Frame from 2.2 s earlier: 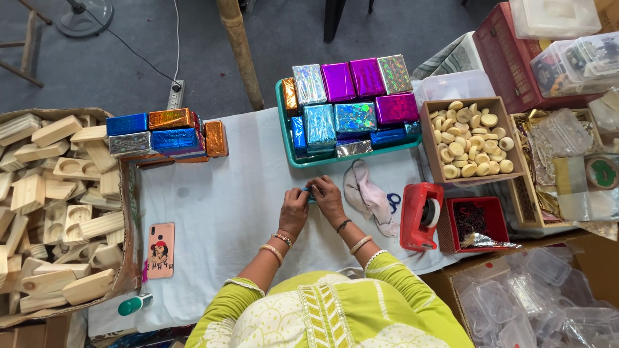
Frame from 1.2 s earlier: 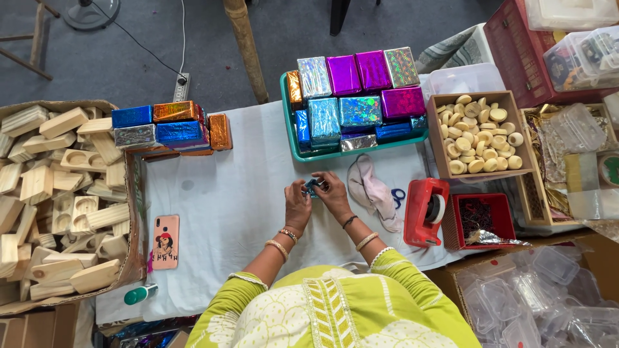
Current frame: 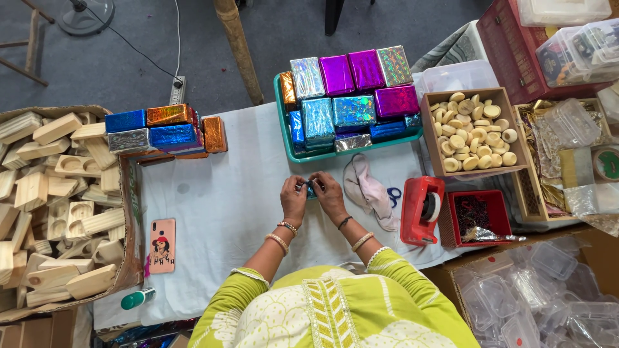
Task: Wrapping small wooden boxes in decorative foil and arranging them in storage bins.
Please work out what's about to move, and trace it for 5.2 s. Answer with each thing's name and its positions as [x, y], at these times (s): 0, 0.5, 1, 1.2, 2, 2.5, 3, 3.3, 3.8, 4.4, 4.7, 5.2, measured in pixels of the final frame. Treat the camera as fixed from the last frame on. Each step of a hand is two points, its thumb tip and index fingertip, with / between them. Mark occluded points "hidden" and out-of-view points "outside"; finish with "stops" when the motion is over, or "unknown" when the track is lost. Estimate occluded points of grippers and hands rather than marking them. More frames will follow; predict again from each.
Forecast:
left hand: [305, 185]/[304, 181] [305, 186]/[305, 182] [307, 191]/[304, 183] [307, 191]/[304, 182] [293, 190]/[296, 184] [303, 188]/[304, 183] [305, 191]/[306, 187] [300, 202]/[304, 193] [299, 206]/[303, 186] stops
right hand: [313, 182]/[313, 177] [311, 183]/[312, 180] [313, 184]/[312, 180] [314, 187]/[313, 183] [311, 197]/[309, 188] [311, 194]/[310, 182] [313, 192]/[312, 186] [314, 198]/[310, 190] [317, 201]/[310, 187] [318, 200]/[313, 188] [320, 199]/[311, 186] [437, 229]/[445, 224]

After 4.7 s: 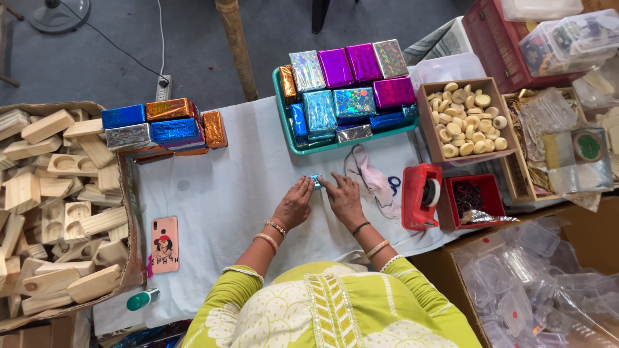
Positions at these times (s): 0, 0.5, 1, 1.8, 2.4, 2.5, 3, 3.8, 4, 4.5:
right hand: [329, 191]/[320, 178] [441, 217]/[448, 211] [433, 212]/[437, 214] [435, 225]/[446, 222] [432, 226]/[434, 228] [432, 226]/[433, 228] [434, 226]/[434, 228] [338, 188]/[341, 189] [319, 177]/[324, 178] [312, 176]/[318, 172]

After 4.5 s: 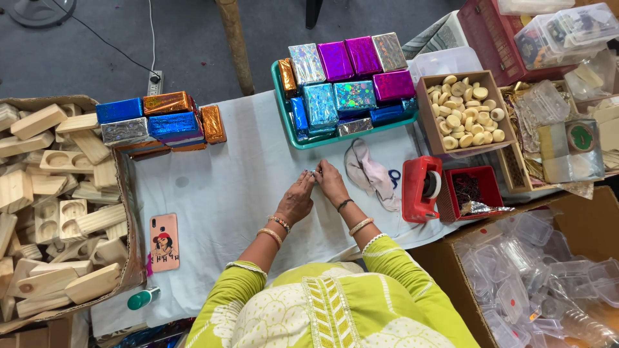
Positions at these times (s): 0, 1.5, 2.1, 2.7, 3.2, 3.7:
small box wrapped in light blue foil: [313, 175] [313, 179] [314, 196] [310, 190] [306, 188] [304, 180]
left hand: [306, 196]/[312, 177] [308, 191]/[300, 173] [311, 206]/[299, 191] [303, 203]/[292, 190] [298, 199]/[293, 191] [291, 194]/[283, 183]
right hand: [315, 172]/[321, 168] [316, 177]/[318, 168] [334, 204]/[335, 194] [319, 185]/[319, 174] [316, 182]/[315, 171] [314, 175]/[314, 165]

